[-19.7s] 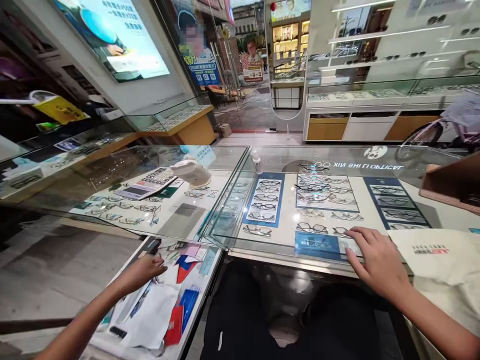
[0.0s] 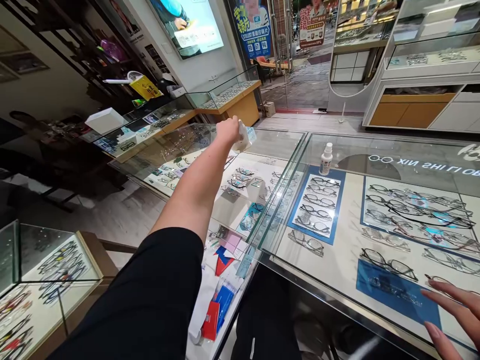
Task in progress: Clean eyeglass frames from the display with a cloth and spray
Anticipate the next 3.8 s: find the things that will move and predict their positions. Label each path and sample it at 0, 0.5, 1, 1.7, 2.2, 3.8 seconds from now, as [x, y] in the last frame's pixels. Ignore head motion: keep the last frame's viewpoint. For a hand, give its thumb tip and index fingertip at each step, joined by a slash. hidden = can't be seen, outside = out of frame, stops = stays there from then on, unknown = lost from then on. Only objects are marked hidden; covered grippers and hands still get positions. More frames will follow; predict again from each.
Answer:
left hand: [247, 141]/[236, 123] [241, 274]/[227, 275] [233, 258]/[222, 272] [226, 253]/[218, 261] [226, 256]/[217, 263] [321, 310]/[315, 270]

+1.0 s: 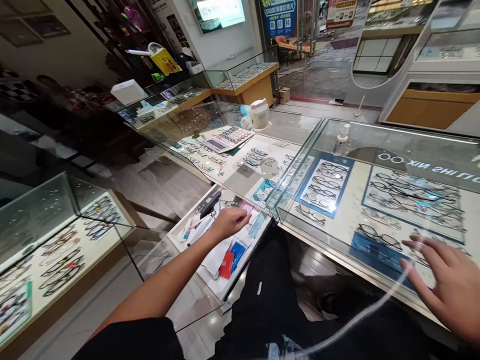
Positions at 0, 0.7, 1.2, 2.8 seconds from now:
left hand: [247, 214]/[237, 225] [243, 209]/[235, 215] [243, 210]/[234, 216] [319, 243]/[317, 220]
right hand: [398, 260]/[392, 239] [431, 180]/[421, 186] [409, 173]/[397, 177] [435, 286]/[415, 271]

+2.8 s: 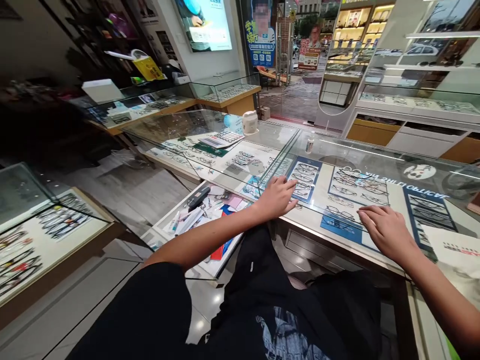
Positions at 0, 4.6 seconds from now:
left hand: [297, 202]/[296, 190] [223, 207]/[210, 211]
right hand: [360, 215]/[355, 217] [358, 181]/[356, 181]

